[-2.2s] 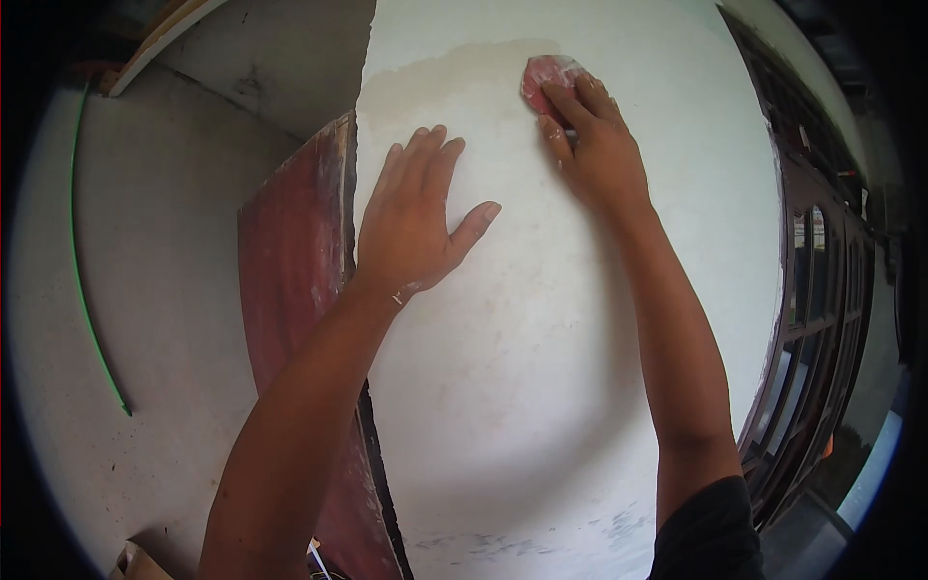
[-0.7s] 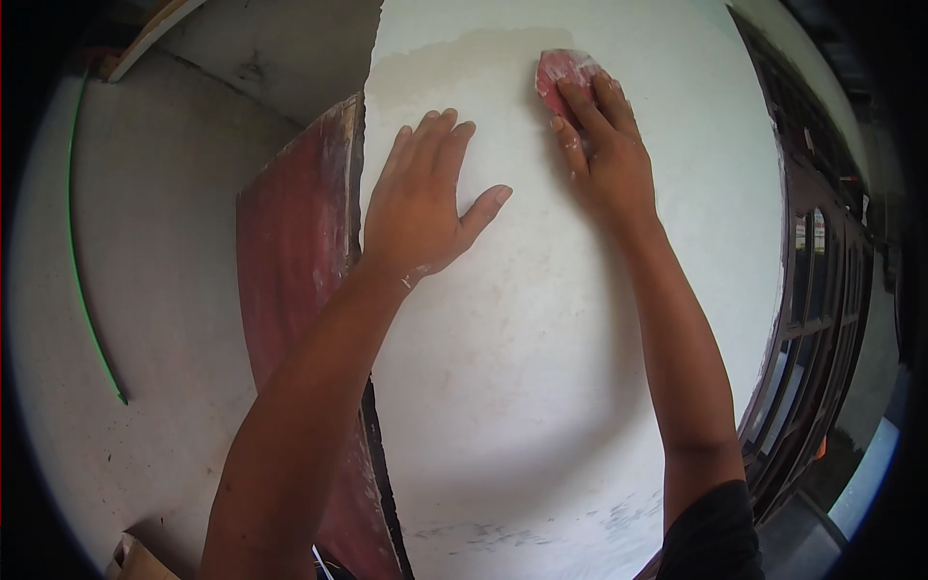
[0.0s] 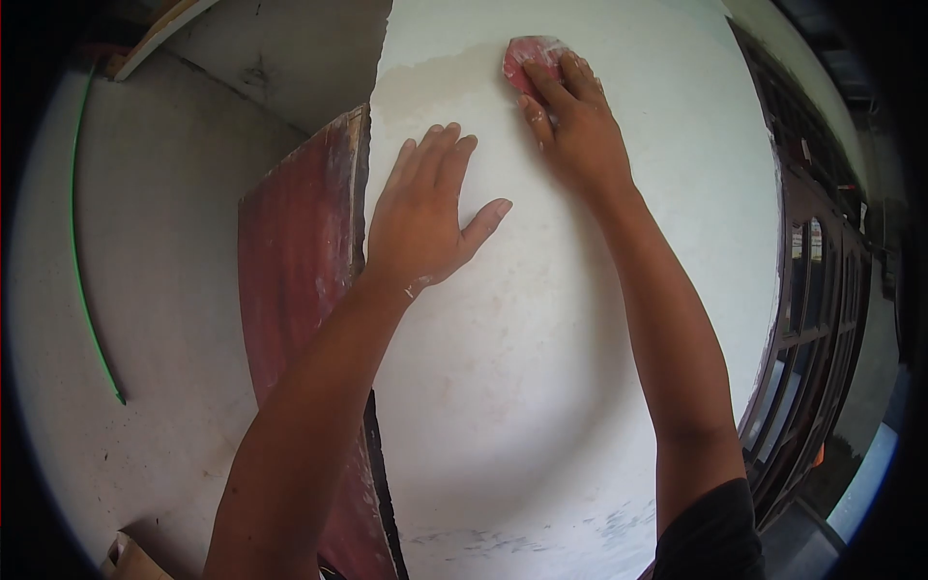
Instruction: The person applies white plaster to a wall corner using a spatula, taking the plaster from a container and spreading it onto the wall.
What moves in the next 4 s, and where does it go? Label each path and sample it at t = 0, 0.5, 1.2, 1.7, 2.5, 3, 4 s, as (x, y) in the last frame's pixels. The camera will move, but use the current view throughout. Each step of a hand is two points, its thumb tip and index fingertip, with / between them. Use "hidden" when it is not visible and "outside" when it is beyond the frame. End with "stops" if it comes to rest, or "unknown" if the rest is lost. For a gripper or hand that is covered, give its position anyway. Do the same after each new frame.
red plastic plaster scraper: (536, 68) (558, 90) (527, 56) (519, 73) (551, 88) (566, 75) (543, 75)
right hand: (526, 100)/(530, 63) (549, 127)/(554, 87) (519, 89)/(522, 55) (512, 109)/(516, 73) (545, 117)/(548, 83) (556, 95)/(565, 65) (530, 108)/(538, 70)

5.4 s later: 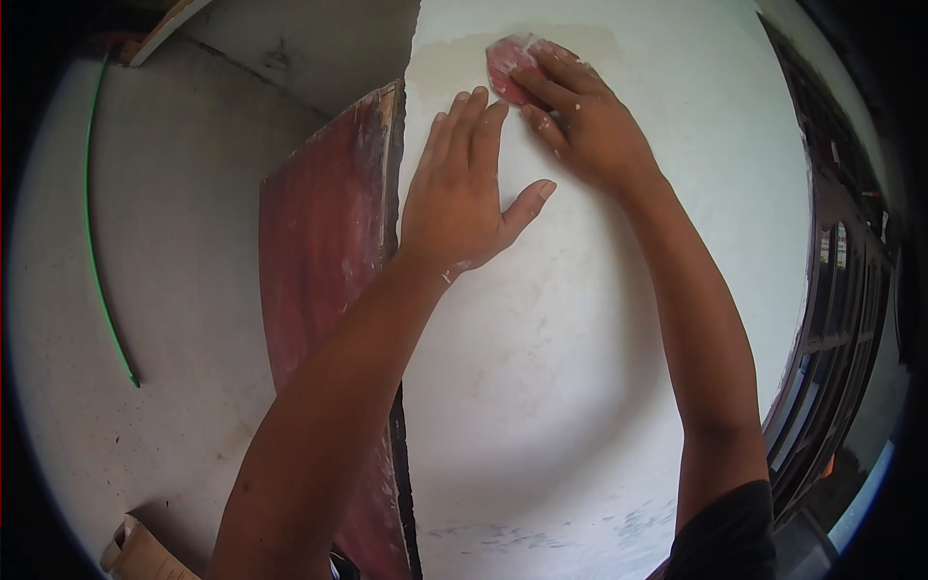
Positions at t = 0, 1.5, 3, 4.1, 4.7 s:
red plastic plaster scraper: (522, 70) (601, 209) outside outside outside
left hand: (541, 181)/(502, 104) (536, 214)/(506, 138) outside stops
right hand: (533, 105)/(522, 72) (586, 266)/(589, 215) outside outside outside

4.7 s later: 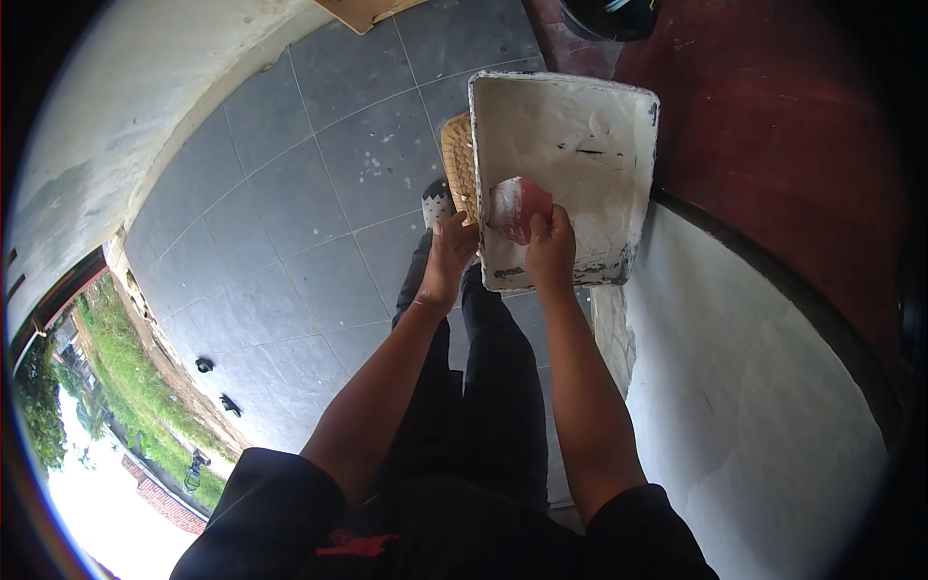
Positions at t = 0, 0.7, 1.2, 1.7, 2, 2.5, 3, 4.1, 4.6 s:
red plastic plaster scraper: (521, 210) (538, 218) (653, 336) hidden hidden hidden hidden hidden hidden
left hand: (432, 219)/(465, 212) (428, 222)/(458, 217) (408, 283)/(445, 259) (432, 172)/(539, 151) unknown
right hand: (536, 213)/(537, 207) (555, 225)/(550, 204) (657, 375)/(667, 292) unknown

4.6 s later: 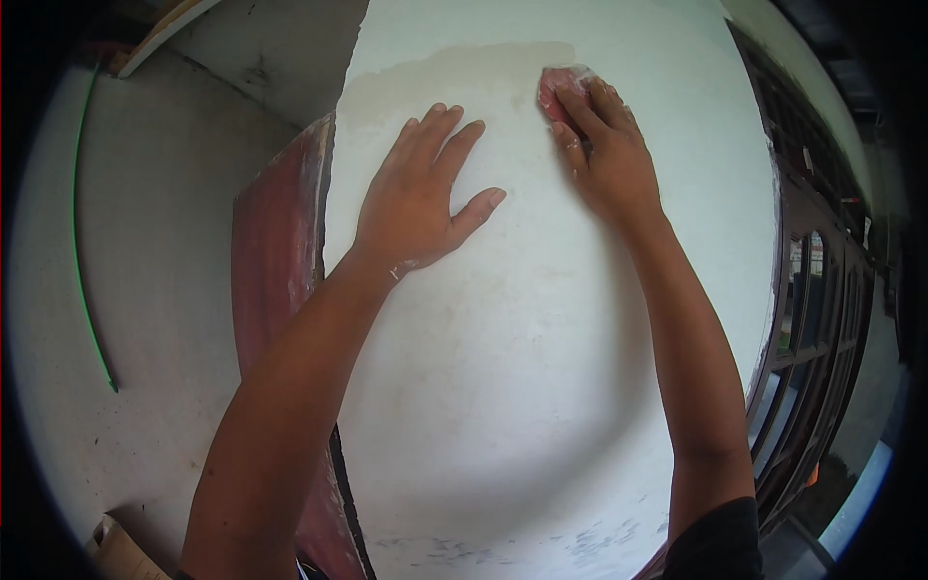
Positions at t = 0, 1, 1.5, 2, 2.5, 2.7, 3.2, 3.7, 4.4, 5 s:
red plastic plaster scraper: (568, 99) (572, 97) (574, 98) (572, 101) (575, 103) (576, 83) (572, 90) (615, 67) (632, 79) (648, 98)
right hand: (560, 124)/(564, 90) (565, 123)/(567, 87) (566, 123)/(568, 87) (565, 128)/(569, 93) (571, 135)/(573, 97) (571, 112)/(573, 74) (568, 117)/(565, 79) (630, 88)/(636, 75) (643, 68)/(647, 85) (663, 92)/(666, 116)

